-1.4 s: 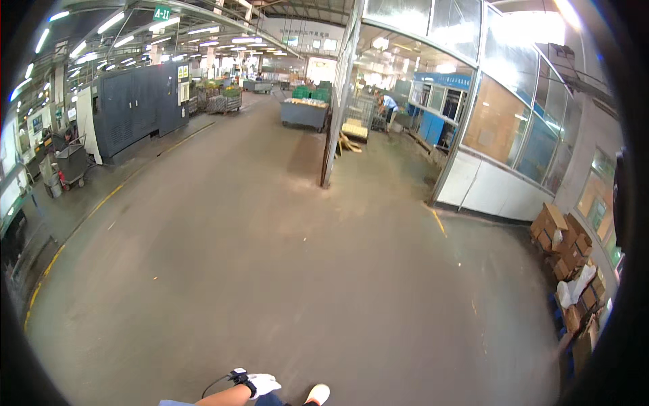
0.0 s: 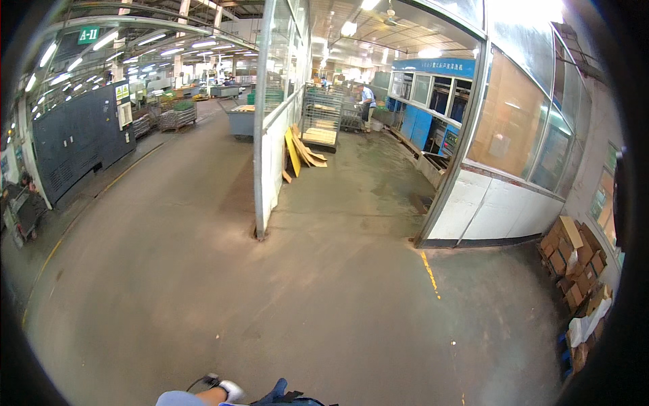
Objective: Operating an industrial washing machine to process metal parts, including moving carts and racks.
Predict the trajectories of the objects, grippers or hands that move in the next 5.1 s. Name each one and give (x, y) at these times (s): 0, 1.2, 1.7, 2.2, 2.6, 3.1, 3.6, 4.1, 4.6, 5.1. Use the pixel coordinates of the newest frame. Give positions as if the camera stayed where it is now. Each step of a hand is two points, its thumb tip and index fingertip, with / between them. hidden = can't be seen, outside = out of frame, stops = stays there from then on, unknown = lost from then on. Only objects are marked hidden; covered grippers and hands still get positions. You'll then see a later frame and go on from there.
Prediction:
left hand: (242, 400)/(239, 396) (307, 274)/(303, 275) (338, 209)/(337, 207) (346, 194)/(344, 196) (356, 181)/(354, 183) (380, 167)/(380, 169) (387, 165)/(386, 167) (400, 162)/(399, 163) (418, 163)/(416, 164) (415, 162)/(415, 163)
right hand: outside (399, 278)/(399, 282) (397, 236)/(396, 240) (400, 224)/(400, 230) (408, 192)/(408, 195) (408, 199)/(408, 201) (427, 171)/(428, 174) (447, 152)/(450, 154) (465, 144)/(469, 144) (473, 127)/(475, 124)

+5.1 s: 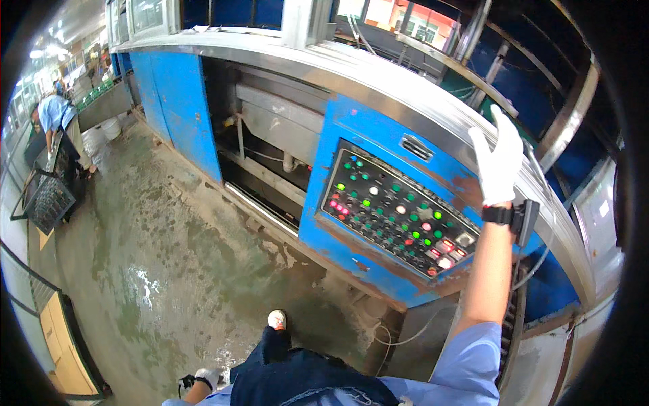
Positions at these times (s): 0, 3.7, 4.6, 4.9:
left hand: (220, 380)/(220, 376) (223, 284)/(232, 296) (316, 218)/(319, 217) (341, 214)/(341, 208)
right hand: (476, 132)/(495, 109) (479, 105)/(485, 106) (392, 250)/(387, 250) (403, 249)/(395, 248)

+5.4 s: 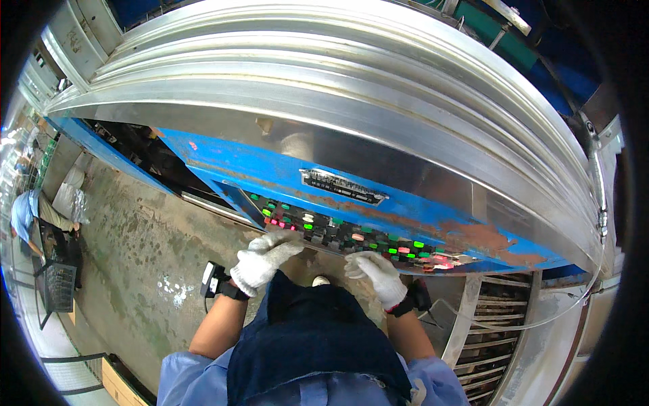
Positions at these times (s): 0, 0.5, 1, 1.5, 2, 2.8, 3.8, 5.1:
left hand: (295, 252)/(298, 240) (309, 238)/(313, 234) (309, 231)/(312, 225) (299, 238)/(304, 234) (306, 232)/(308, 223) (308, 222)/(306, 221) (308, 226)/(304, 225) (300, 229)/(300, 227)
right hand: (361, 259)/(350, 258) (359, 243)/(339, 243) (356, 235)/(342, 242) (356, 295)/(359, 291) (384, 294)/(385, 290) (302, 240)/(298, 224) (317, 229)/(307, 219) (291, 235)/(292, 221)

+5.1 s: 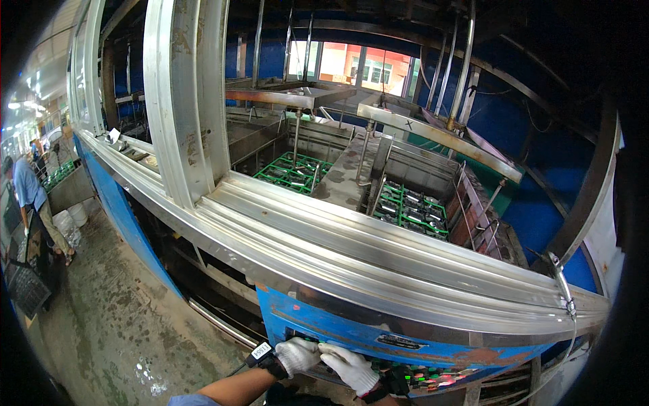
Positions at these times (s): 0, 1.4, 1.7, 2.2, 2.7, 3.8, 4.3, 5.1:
left hand: (322, 354)/(320, 353) (330, 343)/(323, 345) (331, 337)/(323, 343) (331, 339)/(334, 343) stops
right hand: (323, 359)/(323, 348) (331, 345)/(336, 351) (330, 343)/(336, 345) outside/(445, 359) outside unknown

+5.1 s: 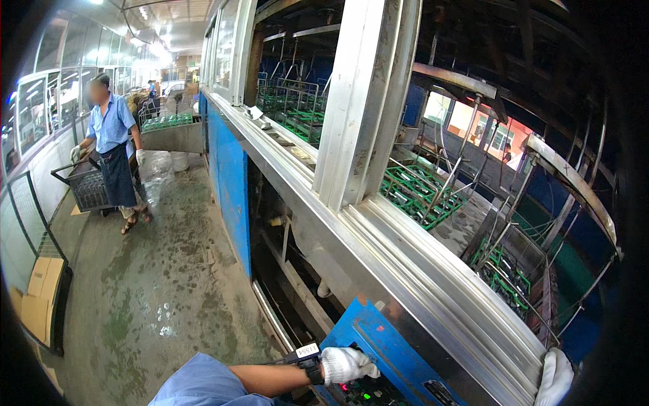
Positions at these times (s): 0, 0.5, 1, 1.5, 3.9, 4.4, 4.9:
left hand: (372, 369)/(373, 374) (373, 368)/(374, 373) (373, 367)/(375, 373) (374, 368)/(373, 373) (384, 367)/(381, 389) (384, 372)/(380, 390) (373, 367)/(374, 387)

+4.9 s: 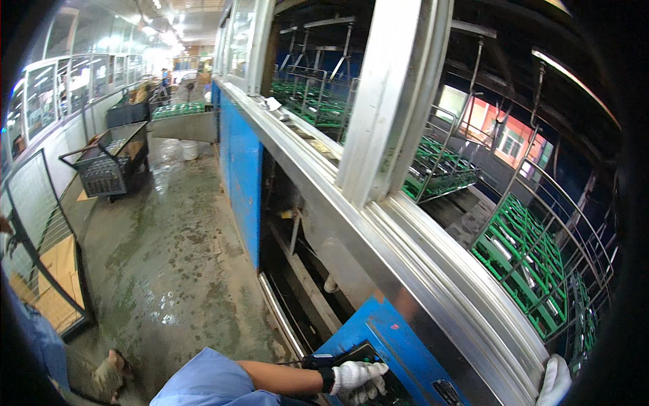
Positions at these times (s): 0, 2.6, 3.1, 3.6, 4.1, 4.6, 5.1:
left hand: (381, 365)/(380, 385) (389, 377)/(380, 382) (390, 375)/(378, 383) (385, 377)/(371, 383) (384, 380)/(380, 383) (381, 379)/(379, 380) (378, 377)/(381, 376)

